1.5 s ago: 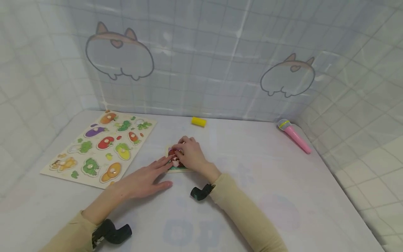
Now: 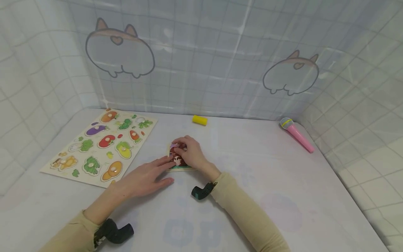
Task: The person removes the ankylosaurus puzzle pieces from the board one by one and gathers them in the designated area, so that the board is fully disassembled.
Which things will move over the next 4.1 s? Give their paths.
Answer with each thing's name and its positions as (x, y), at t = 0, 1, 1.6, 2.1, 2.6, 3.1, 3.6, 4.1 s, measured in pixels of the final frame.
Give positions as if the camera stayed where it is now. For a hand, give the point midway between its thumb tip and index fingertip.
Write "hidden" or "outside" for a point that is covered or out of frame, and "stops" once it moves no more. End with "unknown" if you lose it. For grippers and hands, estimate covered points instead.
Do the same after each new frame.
pink and brown corner puzzle piece: (174, 146) (187, 144) (205, 142) (209, 144) stops
right hand: (167, 147) (180, 142) (199, 139) (203, 141) stops

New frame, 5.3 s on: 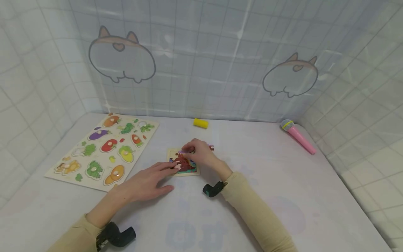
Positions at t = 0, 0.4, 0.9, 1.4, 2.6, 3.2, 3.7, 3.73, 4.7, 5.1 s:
lilac and brown edge puzzle piece: (182, 153) (182, 153) (182, 153) (182, 153) (181, 152) (181, 151) (182, 151) (181, 151) (215, 145) (219, 144)
right hand: (176, 153) (174, 155) (175, 155) (175, 155) (174, 154) (174, 152) (176, 150) (176, 150) (210, 144) (215, 143)

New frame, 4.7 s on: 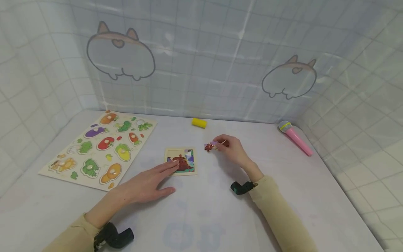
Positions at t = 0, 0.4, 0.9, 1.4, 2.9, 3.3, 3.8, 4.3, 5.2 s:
lilac and brown edge puzzle piece: (214, 145) (218, 144) (219, 146) (218, 146) (222, 147) stops
right hand: (209, 144) (214, 143) (216, 145) (215, 147) (219, 147) (219, 147) (211, 146) (182, 151) (179, 156)

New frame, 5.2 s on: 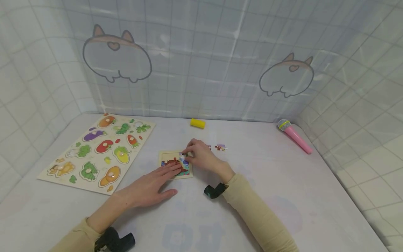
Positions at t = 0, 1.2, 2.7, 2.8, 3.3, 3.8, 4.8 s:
white and green corner puzzle piece: (184, 156) (184, 156) (185, 155) (184, 155) (194, 153) (230, 144) (235, 148)
right hand: (178, 157) (177, 156) (177, 156) (177, 156) (188, 152) (225, 143) (232, 146)

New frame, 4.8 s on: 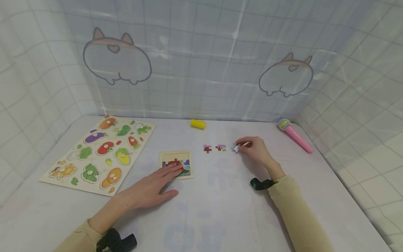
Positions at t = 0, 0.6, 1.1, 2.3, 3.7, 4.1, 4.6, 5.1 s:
right hand: (233, 146) (231, 146) (230, 148) (230, 149) (182, 157) (158, 164) (160, 166) (161, 166)

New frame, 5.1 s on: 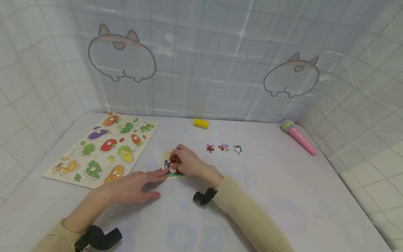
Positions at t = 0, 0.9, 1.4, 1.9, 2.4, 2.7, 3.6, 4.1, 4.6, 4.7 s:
blue and brown edge puzzle piece: (168, 164) (168, 163) (168, 163) (169, 162) (173, 159) (190, 157) (212, 158) stops
right hand: (164, 165) (163, 164) (163, 164) (164, 162) (169, 158) (186, 157) (209, 159) stops

